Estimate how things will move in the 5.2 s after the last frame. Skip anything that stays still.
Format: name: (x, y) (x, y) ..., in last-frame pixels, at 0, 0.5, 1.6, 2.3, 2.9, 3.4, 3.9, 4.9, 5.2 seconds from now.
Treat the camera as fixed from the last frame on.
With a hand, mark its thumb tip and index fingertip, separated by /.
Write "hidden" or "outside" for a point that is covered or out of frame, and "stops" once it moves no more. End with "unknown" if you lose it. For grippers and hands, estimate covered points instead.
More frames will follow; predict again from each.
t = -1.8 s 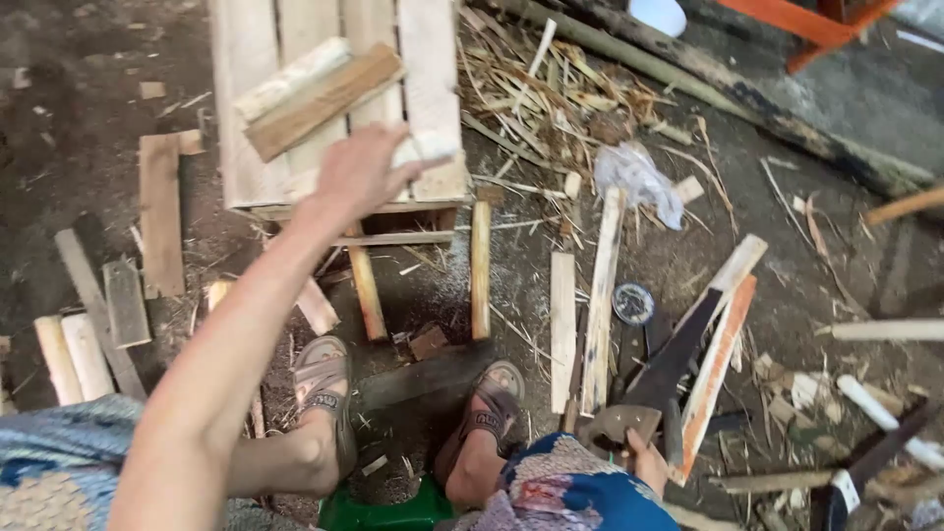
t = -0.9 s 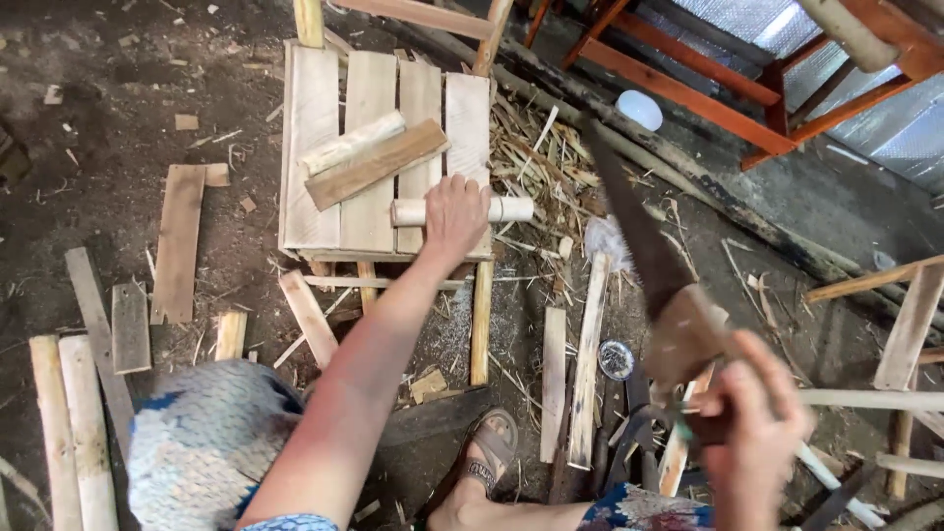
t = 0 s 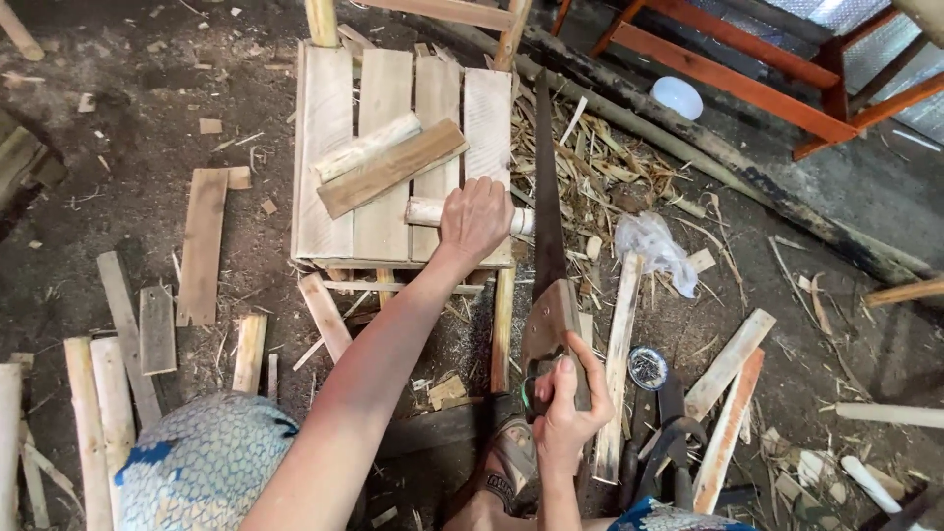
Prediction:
hand saw with wooden handle: (550, 263) (542, 240) (537, 339) (572, 336) (557, 327) (563, 377) (632, 392) (561, 353) (559, 339)
short pale round log with a saw cut: (472, 217) (487, 213) (489, 216) (492, 224) (493, 220) (489, 207) (492, 223) (491, 217) (492, 198)
left hand: (497, 196)/(493, 211) (517, 192)/(501, 203) (514, 198)/(504, 205) (515, 212)/(505, 219) (516, 203)/(503, 216) (507, 186)/(501, 203) (519, 203)/(505, 215) (512, 206)/(504, 220) (526, 193)/(507, 193)
right hand: (564, 360)/(569, 336) (554, 330)/(561, 311) (535, 461)/(552, 421) (602, 466)/(639, 393) (571, 434)/(592, 394) (582, 512)/(603, 460) outside/(770, 464) (570, 490)/(596, 443) (567, 469)/(594, 426)

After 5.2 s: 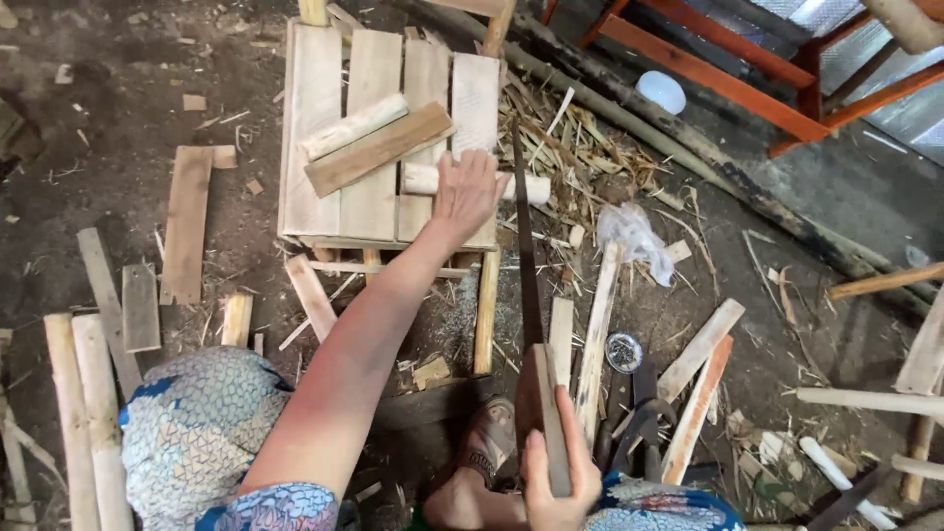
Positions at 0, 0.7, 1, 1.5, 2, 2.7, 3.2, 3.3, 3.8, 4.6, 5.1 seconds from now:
hand saw with wooden handle: (533, 317) (531, 302) (537, 307) (560, 336) (583, 311) (524, 258) (526, 290) (531, 281) (609, 235) (525, 315) (539, 304)
short pale round log with a saw cut: (475, 184) (473, 186) (472, 191) (473, 196) (474, 189) (471, 199) (475, 209) (472, 209) (473, 222) (493, 326) (485, 398)
left hand: (507, 180)/(489, 180) (498, 168)/(483, 183) (497, 168)/(481, 181) (497, 175)/(484, 186) (486, 180)/(481, 181) (497, 181)/(483, 190) (498, 189)/(484, 202) (496, 190)/(483, 204) (497, 241)/(497, 214) (506, 319)/(515, 288) (526, 414)/(533, 390)
right hand: (536, 435)/(562, 397) (538, 423)/(567, 383) (541, 427)/(572, 380) (584, 472)/(609, 410) (585, 448)/(610, 392) (533, 359)/(554, 320) (528, 392)/(555, 354) (534, 382)/(569, 340) (578, 318)/(585, 288) (502, 382)/(510, 349) (528, 400)/(538, 339)

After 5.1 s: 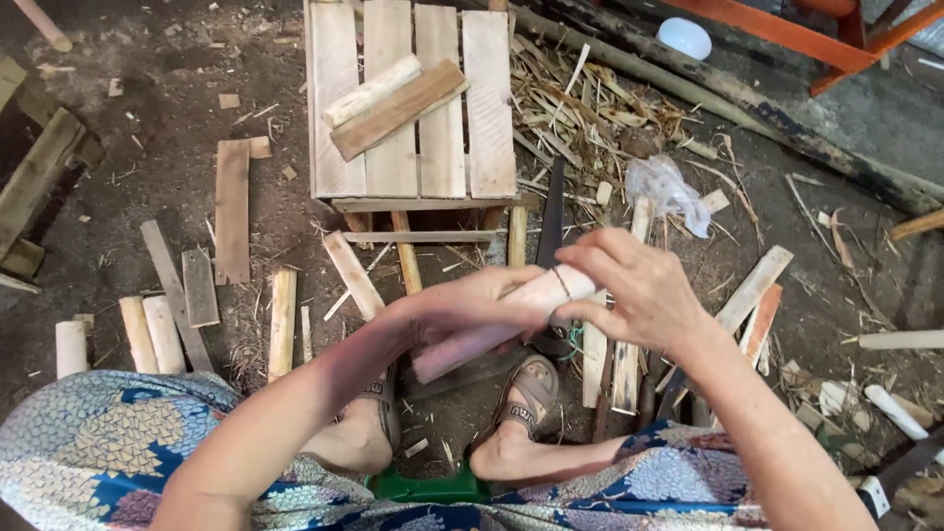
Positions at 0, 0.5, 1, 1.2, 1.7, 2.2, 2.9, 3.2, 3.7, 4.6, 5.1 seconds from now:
hand saw with wooden handle: (552, 236) (552, 236) (552, 236) (552, 236) (552, 236) (552, 236) (552, 236) (558, 256) (562, 252) (582, 253) (582, 253)
short pale round log with a saw cut: (509, 317) (566, 286) (475, 243) (464, 223) (439, 196) (430, 183) (409, 169) (415, 179) (422, 201) (439, 194) (438, 201)
long-handled hooked sickle: (676, 383) (676, 383) (676, 383) (676, 383) (676, 383) (676, 383) (676, 383) (676, 383) (676, 383) (671, 431) (600, 338)
left hand: (548, 322)/(557, 310) (543, 332)/(549, 302) (496, 261)/(492, 237) (490, 244)/(478, 220) (473, 216)/(456, 201) (461, 208)/(444, 185) (434, 201)/(420, 166) (436, 209)/(422, 179) (443, 223)/(431, 197) (461, 229)/(448, 191) (455, 225)/(443, 196)
right hand: (552, 317)/(558, 260) (601, 290)/(623, 225) (634, 428)/(634, 429) (628, 414)/(634, 413) (636, 439)/(665, 438) (594, 409)/(607, 414) (589, 390)/(587, 370) (527, 351)/(543, 339) (526, 345)/(549, 332) (633, 465)/(639, 470) (575, 410)/(591, 410)

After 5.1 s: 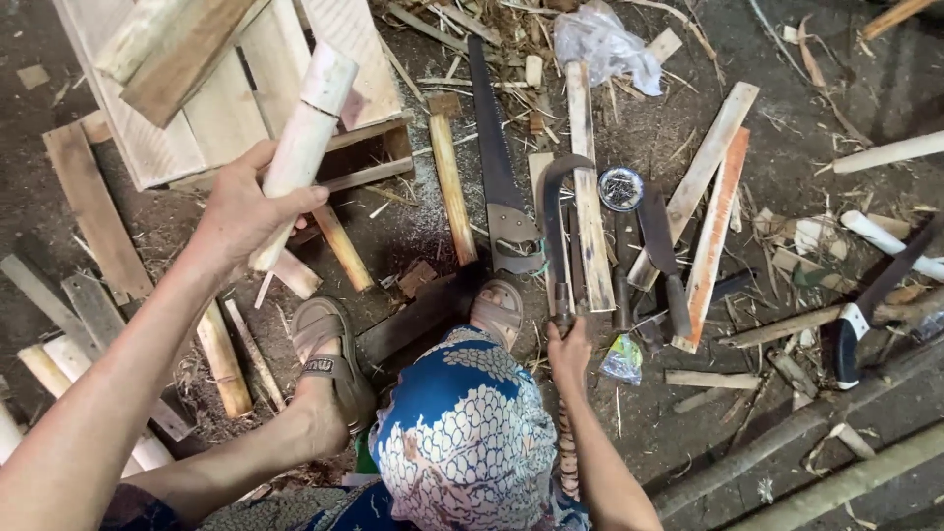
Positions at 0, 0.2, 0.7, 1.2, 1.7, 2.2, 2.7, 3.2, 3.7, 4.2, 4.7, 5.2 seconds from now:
hand saw with wooden handle: (500, 177) (500, 177) (500, 177) (500, 177) (490, 163) (475, 190) (295, 59) (241, 88) (268, 82) (272, 51) stops
short pale round log with a saw cut: (302, 155) (290, 146) (292, 154) (391, 248) (409, 256) (404, 265) stops
long-handled hooked sickle: (556, 251) (543, 254) (546, 257) (617, 244) stops
long rusty metal file: (575, 265) (575, 265) (575, 265) (575, 265) (575, 265) (575, 265) (579, 297) (720, 187) (320, 188) (280, 190) (245, 181) (259, 199)
left hand: (321, 188)/(298, 150) (317, 186)/(294, 150) (316, 191)/(292, 155) (394, 274)/(389, 243) (428, 254)/(413, 238) (470, 269)/(452, 227) (220, 171)/(222, 89) (229, 154)/(252, 99) (257, 128)/(237, 93) (256, 106)/(269, 87) (262, 106)/(272, 87) (269, 106)/(275, 69)
right hand: (549, 326)/(566, 322) (548, 326)/(561, 323) (542, 337)/(557, 339) (536, 294)/(550, 280) (503, 257)/(507, 251) (556, 324)/(565, 307) (634, 383)/(638, 375) (735, 232)/(730, 240) (478, 169)/(482, 130) (471, 215)/(482, 161) (460, 214)/(471, 162) (489, 221)/(479, 180)

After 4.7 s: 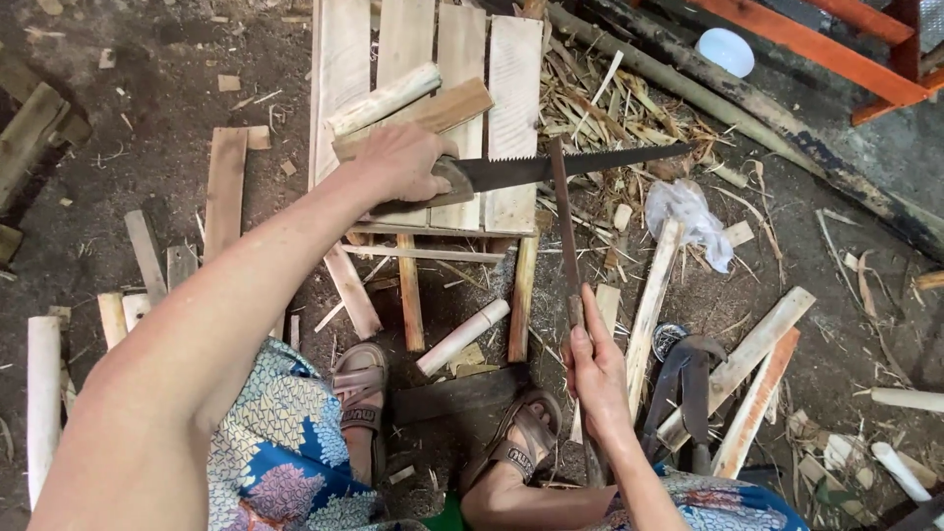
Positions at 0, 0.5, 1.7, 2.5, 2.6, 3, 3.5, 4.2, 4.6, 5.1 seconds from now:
hand saw with wooden handle: (509, 173) (505, 169) (503, 163) (506, 169) (506, 174) (505, 154) (512, 150) (522, 159) stops
long rusty metal file: (575, 302) (570, 314) (559, 262) (531, 259) (531, 273) (568, 268) (570, 254) (596, 262) (587, 263) (570, 260)
left hand: (446, 187)/(456, 175) (446, 187)/(460, 161) (450, 183)/(459, 157) (456, 186)/(454, 164) (456, 185)/(453, 165) (452, 179)/(446, 159) (501, 163)/(496, 152) (499, 168)/(496, 167) stops
right hand: (576, 327)/(591, 286) (592, 340)/(590, 301) (573, 289)/(578, 249) (557, 290)/(566, 244) (558, 309)/(569, 260) (574, 308)/(583, 269) (573, 292)/(580, 257) (563, 294)/(568, 248) (568, 297)/(574, 253) (561, 288)/(568, 246)

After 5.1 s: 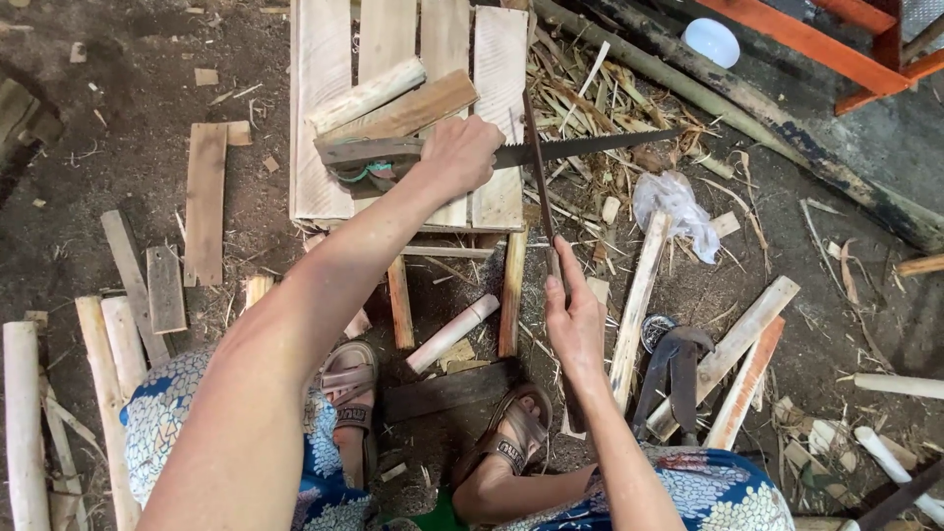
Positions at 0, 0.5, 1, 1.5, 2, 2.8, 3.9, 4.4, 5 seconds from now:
long rusty metal file: (553, 254) (553, 249) (558, 266) (579, 312) (565, 255) (544, 265) (564, 293) (564, 246) (570, 292)
left hand: (489, 161)/(482, 163) (488, 162)/(482, 163) (485, 155)/(478, 157) (456, 142)/(477, 157) (484, 165)/(475, 164) (489, 166)/(480, 166) (484, 160)/(478, 160) stops
right hand: (549, 281)/(555, 239) (549, 276)/(557, 234) (548, 302)/(554, 252) (571, 334)/(586, 290) (562, 289)/(571, 247) (541, 292)/(550, 247) (556, 319)/(566, 273) (558, 272)/(566, 228) (568, 313)/(577, 265)

